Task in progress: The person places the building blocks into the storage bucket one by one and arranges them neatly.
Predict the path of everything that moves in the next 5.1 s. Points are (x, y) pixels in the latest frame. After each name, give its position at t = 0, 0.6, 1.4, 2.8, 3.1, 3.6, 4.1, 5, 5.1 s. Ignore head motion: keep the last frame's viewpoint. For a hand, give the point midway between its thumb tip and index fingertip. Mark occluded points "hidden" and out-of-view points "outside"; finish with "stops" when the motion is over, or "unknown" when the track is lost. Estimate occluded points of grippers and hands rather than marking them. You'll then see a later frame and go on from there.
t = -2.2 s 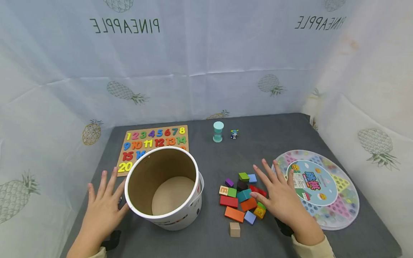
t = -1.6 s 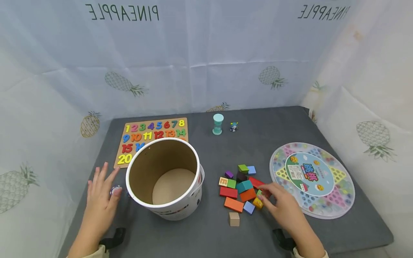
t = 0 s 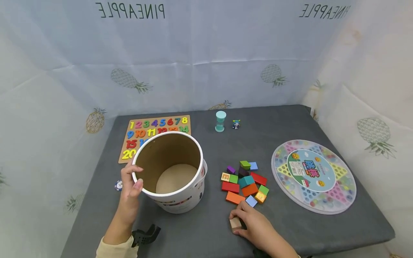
plain wooden cube: (236, 224) (204, 161) (178, 180) stops
yellow cube: (260, 197) hidden hidden (179, 169) stops
green square block: (234, 179) (234, 179) (234, 179) (234, 179) (234, 179) (234, 179) (234, 180) (227, 165) (222, 157)
right hand: (232, 231) (199, 167) (243, 184) (182, 164) (207, 165) (233, 186) (235, 185) (226, 169) (220, 160)

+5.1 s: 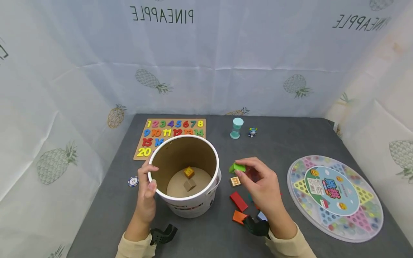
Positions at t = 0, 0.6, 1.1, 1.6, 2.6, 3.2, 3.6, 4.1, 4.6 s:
green square block: (237, 168) (197, 184) stops
red rectangular block: (239, 201) (239, 201) (239, 201) (238, 201) (198, 200) stops
printed wooden tile: (236, 181) (236, 181) (236, 181) (236, 181) (236, 181) (235, 184) (234, 162) (197, 171) hidden
right hand: (235, 170) (188, 175) (235, 183) (234, 200) (205, 170) (233, 186) (232, 165) (196, 172) (238, 204)

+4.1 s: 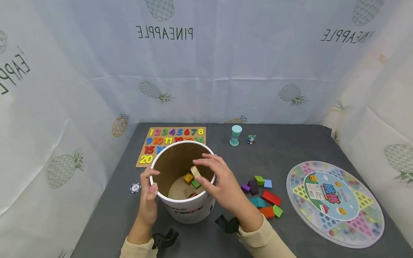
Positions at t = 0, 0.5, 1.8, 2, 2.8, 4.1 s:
printed wooden tile: (196, 172) hidden hidden hidden (178, 189) (178, 189)
long orange block: (241, 224) (241, 224) (198, 176) (178, 197) stops
thick orange block: (267, 212) (267, 212) (267, 212) (267, 212) (265, 214) (256, 218)
right hand: (195, 173) (236, 206) (197, 174) (204, 177) (263, 217) (252, 221)

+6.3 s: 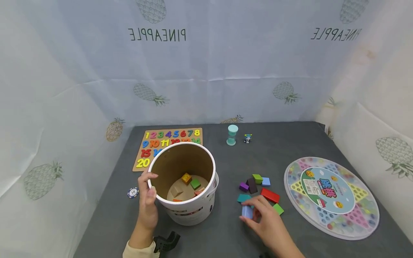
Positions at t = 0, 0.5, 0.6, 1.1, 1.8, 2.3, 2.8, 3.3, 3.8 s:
light blue square block: (247, 212) (188, 186) hidden hidden hidden hidden hidden hidden hidden
lime green square block: (277, 209) (277, 209) (277, 209) (273, 212) (269, 215) (202, 174) hidden hidden hidden
red rectangular block: (270, 196) (270, 196) (270, 196) (270, 196) (270, 196) (270, 196) (270, 196) (264, 202) (264, 191)
right hand: (242, 215) (188, 182) (189, 184) (251, 209) (261, 218) (203, 176) (220, 178) (259, 202) (257, 195)

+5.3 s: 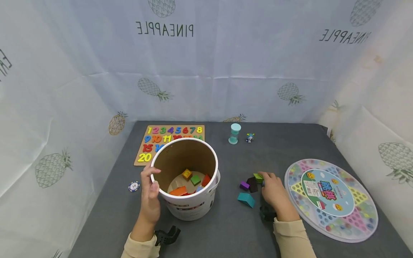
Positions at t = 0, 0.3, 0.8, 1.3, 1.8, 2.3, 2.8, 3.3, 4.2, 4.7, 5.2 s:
light blue square block: hidden (264, 185) (227, 159) (213, 175) (199, 190) stops
green triangular block: (258, 177) (258, 177) (258, 177) (258, 177) (256, 181) (264, 171) (200, 170) (177, 186) stops
dark brown block: (252, 184) (252, 184) (252, 184) (252, 184) (252, 184) (252, 184) (252, 184) (252, 182) (251, 178) (206, 172) hidden
right hand: (263, 180) (262, 185) (226, 163) (206, 173) (257, 181) (261, 173) (198, 173) (218, 171) (249, 177) (206, 171) (214, 170)

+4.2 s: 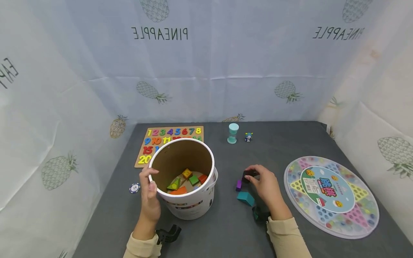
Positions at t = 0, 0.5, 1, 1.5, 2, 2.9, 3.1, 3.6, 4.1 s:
dark brown block: (248, 175) (200, 167) hidden hidden hidden hidden hidden hidden hidden
teal triangular block: (246, 198) (246, 199) (245, 199) (245, 200) (232, 175) (176, 191) stops
right hand: (247, 175) (202, 167) (210, 167) (243, 203) (230, 180) (226, 168) (236, 184) (232, 186) unknown

